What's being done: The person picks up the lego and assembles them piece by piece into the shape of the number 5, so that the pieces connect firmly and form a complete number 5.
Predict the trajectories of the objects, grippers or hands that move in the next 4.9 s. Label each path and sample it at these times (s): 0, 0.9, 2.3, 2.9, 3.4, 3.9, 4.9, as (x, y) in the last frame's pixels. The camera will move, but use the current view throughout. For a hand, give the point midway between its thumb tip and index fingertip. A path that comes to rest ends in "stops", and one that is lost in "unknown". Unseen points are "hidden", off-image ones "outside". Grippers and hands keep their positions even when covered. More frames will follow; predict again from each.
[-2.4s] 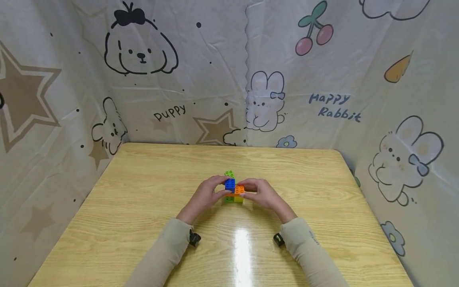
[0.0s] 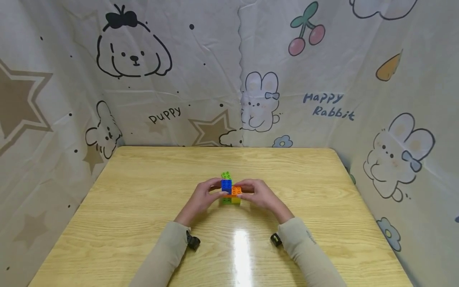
left hand: (227, 185) (227, 188) (216, 181) (226, 174) (227, 176) (227, 175) (223, 172)

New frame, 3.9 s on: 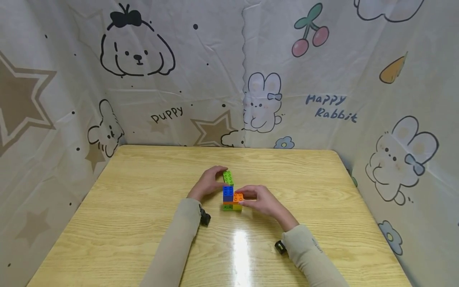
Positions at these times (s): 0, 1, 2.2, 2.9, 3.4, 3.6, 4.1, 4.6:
flat lime green lego plate: (228, 177) (225, 173) (214, 176) (213, 183) (215, 181) (216, 178) (220, 174) (227, 181)
left hand: (228, 175) (225, 172) (217, 174) (212, 181) (213, 179) (214, 176) (217, 172) (223, 180)

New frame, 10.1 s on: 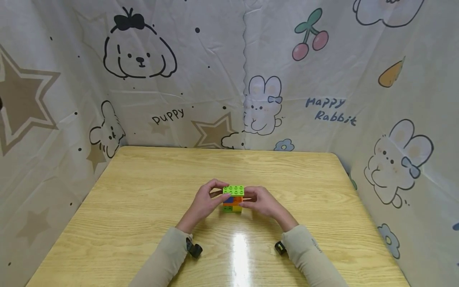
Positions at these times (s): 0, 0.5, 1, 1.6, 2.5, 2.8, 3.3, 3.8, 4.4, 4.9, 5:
blue square lego brick: (229, 199) (229, 199) (229, 199) (229, 199) (229, 197) (229, 195) (229, 190) (229, 185) (228, 183) stops
flat lime green lego plate: (234, 191) (233, 190) (234, 190) (234, 190) (234, 189) (234, 186) (234, 180) (233, 176) stops
left hand: (229, 189) (229, 189) (229, 189) (229, 189) (229, 187) (229, 184) (229, 178) (229, 176) (229, 180) stops

